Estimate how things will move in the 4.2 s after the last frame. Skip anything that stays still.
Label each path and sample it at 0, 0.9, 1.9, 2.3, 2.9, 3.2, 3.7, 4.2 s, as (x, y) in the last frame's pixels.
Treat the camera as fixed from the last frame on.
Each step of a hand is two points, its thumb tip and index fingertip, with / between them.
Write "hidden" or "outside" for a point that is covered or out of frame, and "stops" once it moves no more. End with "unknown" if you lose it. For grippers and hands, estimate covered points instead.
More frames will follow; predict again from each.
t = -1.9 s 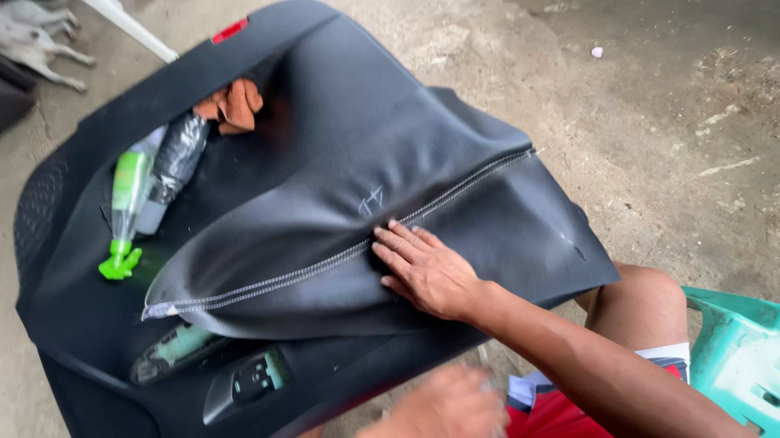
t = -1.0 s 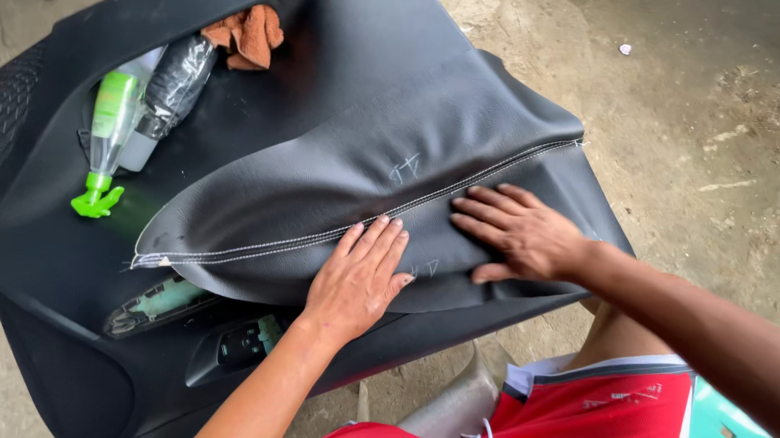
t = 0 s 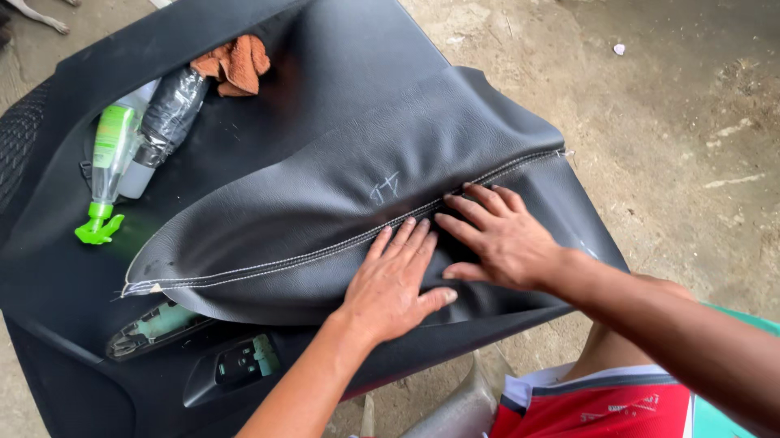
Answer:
black stitched leather cover with beige backing: (378, 229) (403, 212) (468, 202) (436, 217) (455, 217) (453, 201) (452, 211) (451, 215)
left hand: (450, 290)/(430, 229) (271, 328)/(252, 293) (261, 303)/(241, 279) (255, 304)/(237, 280) (263, 303)/(249, 285) (234, 290)/(202, 290) (232, 284)/(228, 283) (235, 286)/(233, 289)
right hand: (455, 279)/(444, 215) (454, 262)/(475, 200) (530, 207)/(559, 160) (315, 339)/(319, 278) (545, 203)/(556, 156) (410, 280)/(419, 224) (284, 330)/(253, 283) (415, 293)/(408, 237)

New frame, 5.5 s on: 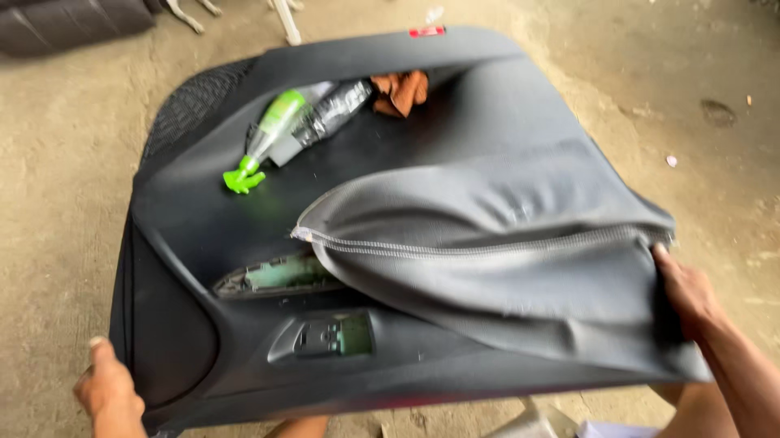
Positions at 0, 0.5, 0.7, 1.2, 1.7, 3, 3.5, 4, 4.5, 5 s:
black stitched leather cover with beige backing: (500, 249) (493, 280) (455, 264) (423, 257) (430, 259) (497, 265) (465, 301) (454, 279) (430, 310) (433, 316)
black car door panel: (366, 189) (350, 210) stops
left hand: (100, 328)/(113, 351) (392, 340)/(400, 320) (470, 329)/(475, 291) (511, 320)/(503, 267) (518, 331)/(506, 278) (459, 240)/(458, 230) (478, 343)/(480, 317) (451, 313)/(453, 270) (542, 358)/(543, 312) (552, 328)/(564, 297)
right hand: (660, 242)/(652, 269) (554, 328)/(545, 298) (517, 343)/(522, 292) (513, 314)/(509, 264) (592, 340)/(601, 262) (625, 202)/(619, 164) (733, 412)/(725, 380) outside (691, 424)/(708, 415) (751, 362)/(741, 360)

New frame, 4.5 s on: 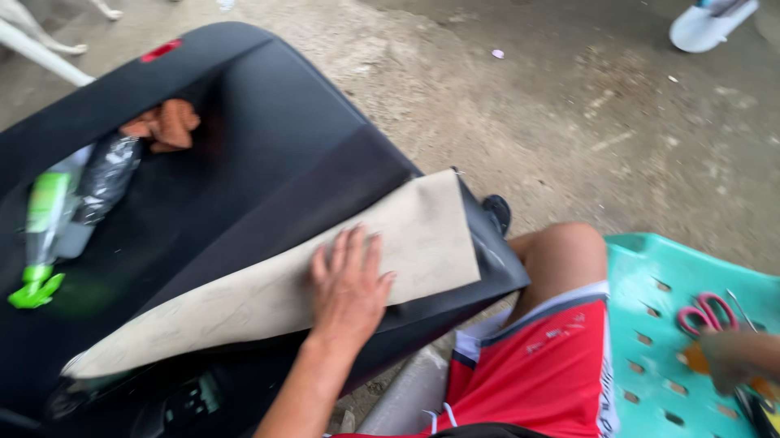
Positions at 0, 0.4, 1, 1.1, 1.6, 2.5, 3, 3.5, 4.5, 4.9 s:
black stitched leather cover with beige backing: (317, 280) (318, 284) (308, 277) (312, 275) (294, 292) (284, 267) (289, 273) (283, 291) (312, 273) (303, 283)
Sprite bottle of amber glue: (725, 365) (709, 229) (433, 170) (413, 188) (247, 200) (280, 140) (55, 244) (102, 259) (354, 279) (359, 266)
left hand: (390, 276)/(372, 236) (387, 246)/(383, 213) (196, 330)/(161, 295) (191, 329)/(169, 300) (204, 334)/(183, 314) (250, 286)/(247, 259) (232, 297)/(213, 294) (224, 339)/(214, 339) (341, 269)/(356, 269) (342, 281)/(353, 285)
right hand: (556, 256)/(573, 240) (558, 184)/(564, 183) (475, 131)/(447, 140) (459, 142)/(433, 149) (313, 144)/(313, 144) (328, 151)/(330, 119) (131, 273)/(119, 229) (171, 246)/(179, 211) (385, 295)/(352, 268) (390, 275)/(357, 269)

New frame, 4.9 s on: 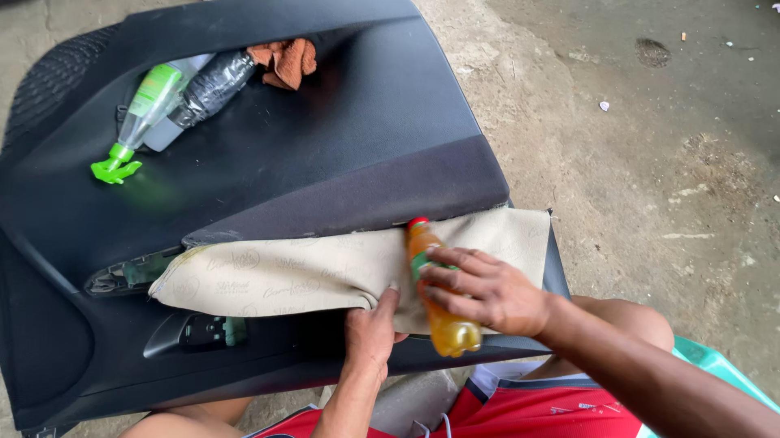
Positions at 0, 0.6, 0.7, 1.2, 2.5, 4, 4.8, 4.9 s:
Sprite bottle of amber glue: (441, 290) (464, 279) (511, 271) (467, 278) (499, 269) (481, 264) (396, 282) (427, 276)
left hand: (396, 286)/(401, 293) (394, 283)/(395, 287) (394, 284)/(393, 287) (392, 282)/(389, 282) (391, 285)/(397, 292) (400, 289)/(405, 291) (402, 293)/(397, 290) (401, 292)/(398, 289)
right hand: (454, 306)/(431, 288) (482, 300)/(458, 281) (514, 296)/(495, 275) (480, 298)/(464, 282) (500, 295)/(482, 267) (483, 288)/(462, 270) (414, 302)/(396, 278) (437, 296)/(423, 267)

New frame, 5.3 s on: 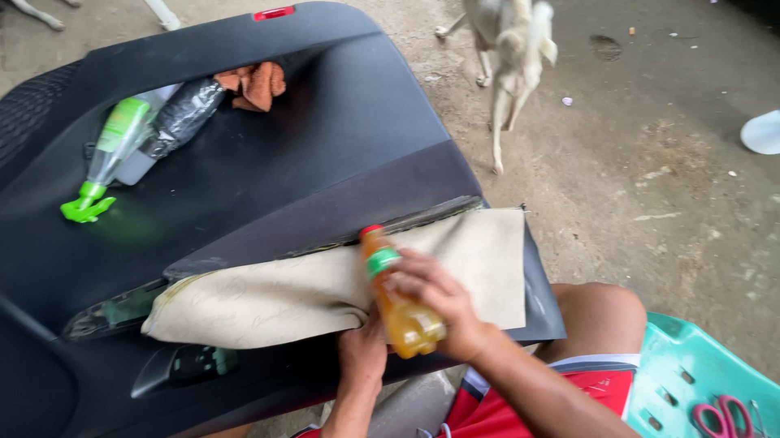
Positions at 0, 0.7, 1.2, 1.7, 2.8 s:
black stitched leather cover with beige backing: (341, 290) (348, 292) (370, 293) (368, 300) (342, 285)
Sprite bottle of amber glue: (399, 294) (488, 221) (315, 221) (214, 234) (177, 204)
left hand: (382, 302)/(383, 299) (339, 303)/(348, 298) (312, 322)/(323, 317) (234, 317)/(247, 303) (245, 307)/(267, 297)
right hand: (405, 312)/(405, 277) (451, 231)/(467, 202) (309, 246)/(309, 217) (213, 261)/(206, 232) (178, 237)/(179, 214)

